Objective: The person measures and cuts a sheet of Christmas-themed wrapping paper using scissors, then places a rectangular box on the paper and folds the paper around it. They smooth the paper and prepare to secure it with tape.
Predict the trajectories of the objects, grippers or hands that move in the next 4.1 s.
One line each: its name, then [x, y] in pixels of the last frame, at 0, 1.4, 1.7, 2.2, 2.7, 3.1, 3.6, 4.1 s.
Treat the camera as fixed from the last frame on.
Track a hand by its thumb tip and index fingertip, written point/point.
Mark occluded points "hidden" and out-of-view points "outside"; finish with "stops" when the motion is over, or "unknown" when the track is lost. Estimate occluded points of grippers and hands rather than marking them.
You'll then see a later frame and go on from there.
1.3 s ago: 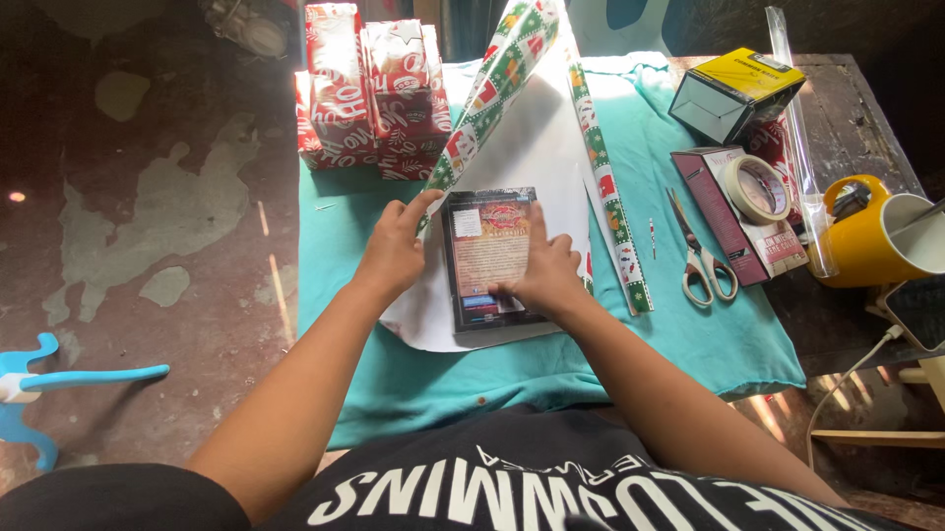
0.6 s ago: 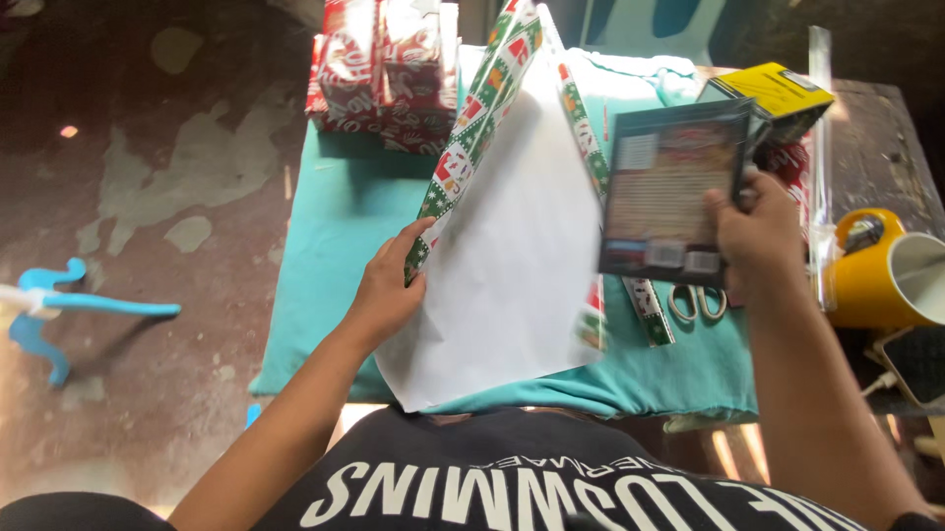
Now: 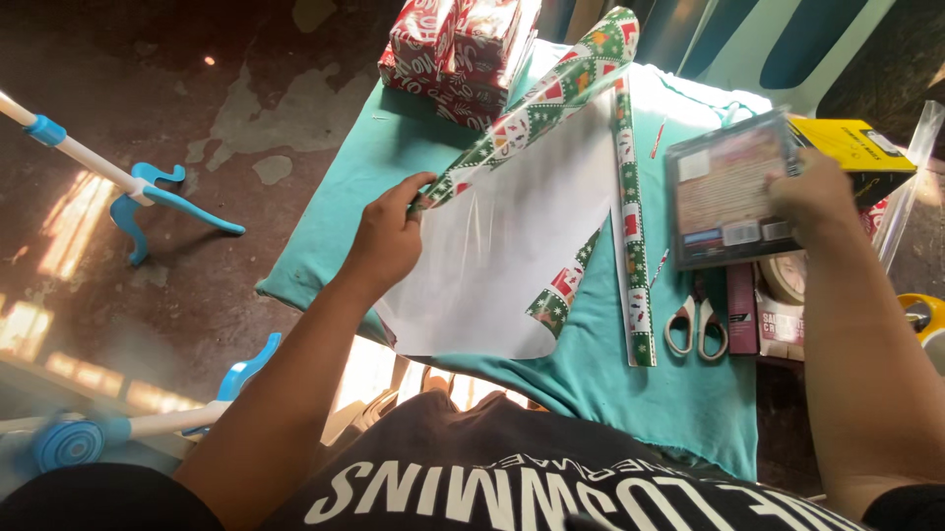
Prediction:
green Christmas wrapping paper: [509, 214] [519, 194] [521, 253] [529, 214] [501, 269] [513, 261] [506, 246] [495, 251]
flat black DVD case: [731, 192] [672, 154] stops
left hand: [416, 205]/[431, 173] [407, 274]/[423, 264] [423, 273]/[435, 210] [417, 286]/[430, 267] [411, 284]/[479, 273] [506, 324]/[536, 305] [466, 283]/[489, 244] [426, 253]/[457, 250]
right hand: [772, 176]/[783, 166] [639, 228]/[628, 224] [639, 271]/[624, 263] [667, 240]/[662, 231] [635, 320]/[631, 322] [633, 326]/[623, 328] [624, 276]/[619, 273] [625, 244]/[620, 243]

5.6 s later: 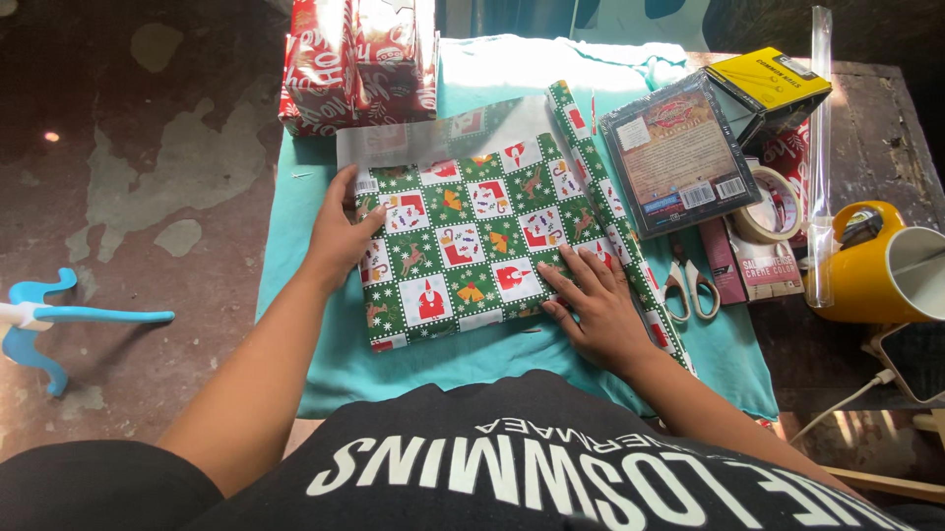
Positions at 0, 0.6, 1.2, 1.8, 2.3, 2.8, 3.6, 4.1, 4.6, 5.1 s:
green Christmas wrapping paper: [480, 229] [471, 223] [480, 250] stops
left hand: [381, 209]/[351, 163] [373, 230]/[353, 177] [373, 255]/[346, 237] [371, 265]/[348, 229] [370, 268]/[348, 244] [372, 271]/[351, 246] [406, 293]/[349, 243] stops
right hand: [549, 306]/[543, 268] [529, 273]/[525, 247] [531, 301]/[515, 266] [528, 264]/[510, 232] [526, 265]/[510, 232] [526, 265]/[511, 233] [521, 225]/[514, 188] stops

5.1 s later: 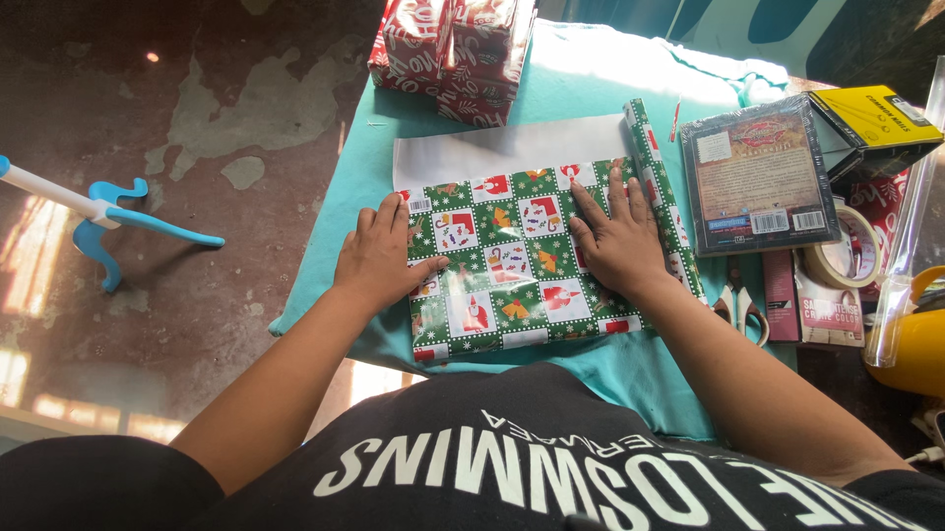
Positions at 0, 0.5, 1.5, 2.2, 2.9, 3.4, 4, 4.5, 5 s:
left hand: [445, 268]/[401, 208] [443, 262]/[400, 200] [441, 256]/[395, 194] [440, 260]/[395, 198] [441, 265]/[397, 203] [440, 265]/[397, 203] [439, 266]/[398, 204] [437, 266]/[409, 208] [540, 307]/[530, 252]
right hand: [572, 222]/[574, 186] [572, 217]/[573, 181] [600, 201]/[590, 171] [619, 251]/[597, 217] [613, 296]/[580, 234] [614, 305]/[578, 236] [540, 248]/[529, 207] [534, 237]/[525, 203] [530, 236]/[522, 202]

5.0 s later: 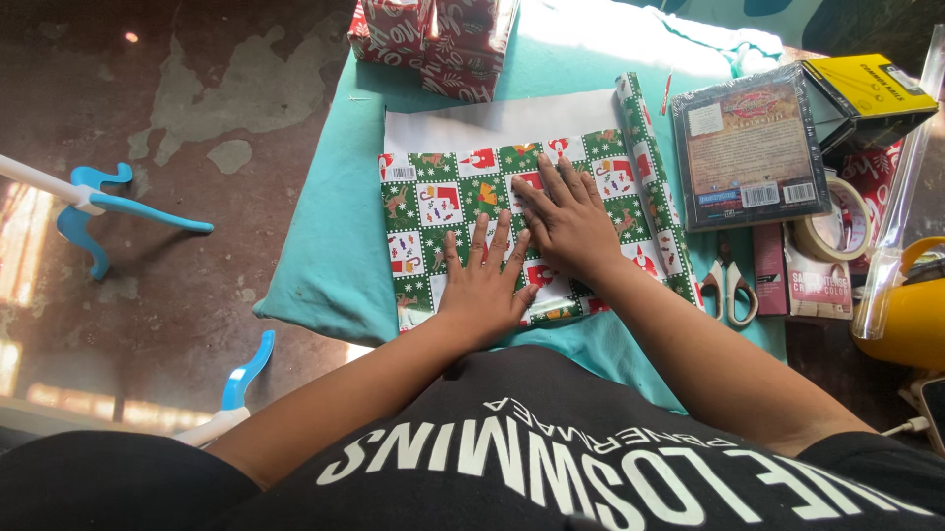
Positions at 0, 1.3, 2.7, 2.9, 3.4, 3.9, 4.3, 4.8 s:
left hand: [537, 286]/[526, 230] [542, 306]/[528, 233] [539, 304]/[523, 233] [540, 305]/[524, 233] [543, 306]/[527, 234] [538, 300]/[522, 230] [539, 300]/[506, 223] [525, 316]/[504, 246]
right hand: [525, 214]/[516, 179] [648, 319]/[622, 286] [671, 342]/[616, 309] [687, 347]/[641, 313] [659, 327]/[660, 301] [597, 311]/[551, 300] [553, 253]/[527, 215] [551, 255]/[525, 222]

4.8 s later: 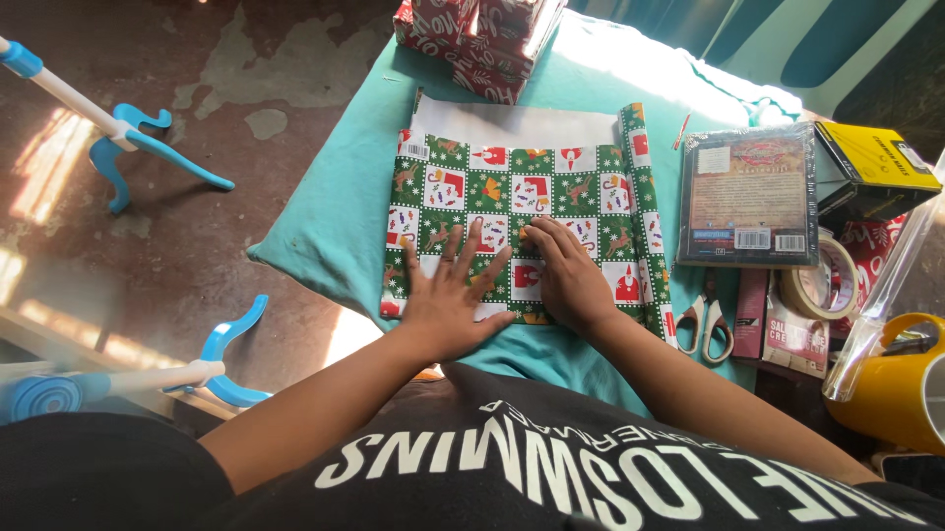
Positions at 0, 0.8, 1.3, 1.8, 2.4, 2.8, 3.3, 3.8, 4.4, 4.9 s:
left hand: [511, 319]/[505, 245] [394, 325]/[364, 227] [419, 319]/[431, 277] [486, 330]/[483, 328] [489, 328]/[479, 326] [495, 322]/[487, 323] [486, 321]/[482, 323] [474, 321]/[495, 288] [431, 273]/[423, 225] [433, 205]/[413, 159]
right hand: [548, 266]/[529, 228] [548, 268]/[530, 231] [549, 268]/[531, 234] [543, 268]/[528, 248] [517, 348]/[511, 324] [518, 340]/[523, 323] [591, 339]/[590, 309] [524, 281]/[533, 237] [545, 287]/[563, 239] [659, 298]/[697, 264]

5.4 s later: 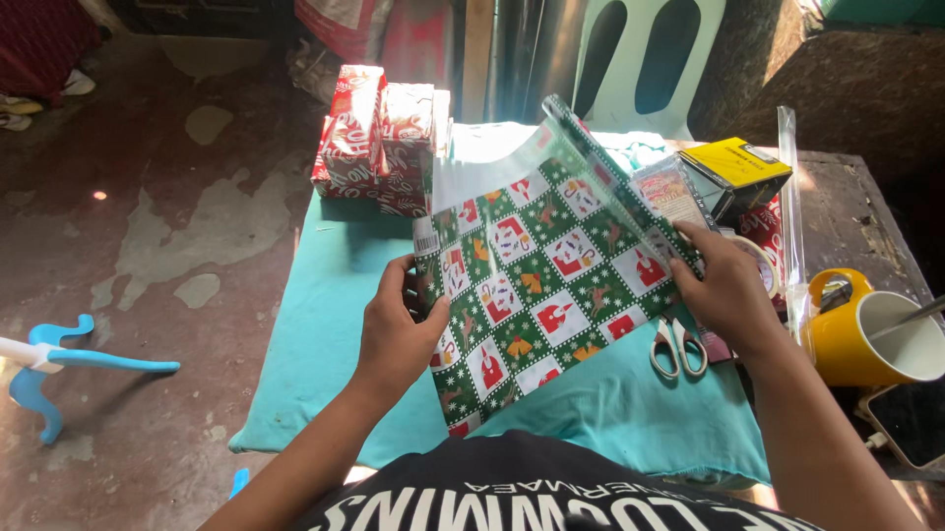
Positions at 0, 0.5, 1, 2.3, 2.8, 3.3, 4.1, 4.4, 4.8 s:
green Christmas wrapping paper: [532, 273] [451, 207] [443, 204] [527, 248] [525, 248] [534, 243] [527, 246] stops
white-handled scissors: [675, 338] [675, 338] hidden [724, 333] [727, 408] [708, 435] [670, 487] [610, 436] [591, 414]
left hand: [446, 300]/[424, 264] [427, 300]/[391, 288] [561, 315]/[551, 275] [511, 394]/[518, 376] [518, 369]/[522, 365] [539, 363]/[544, 356] [533, 372]/[546, 372] [544, 377]/[552, 377] [551, 379]/[551, 379]
right hand: [670, 262]/[675, 222] [544, 140]/[526, 105] [578, 146]/[547, 156] [713, 353]/[718, 340] [727, 414]/[723, 404] [712, 457]/[726, 422] [692, 503]/[655, 506] [628, 432]/[584, 465] [610, 405]/[576, 443]

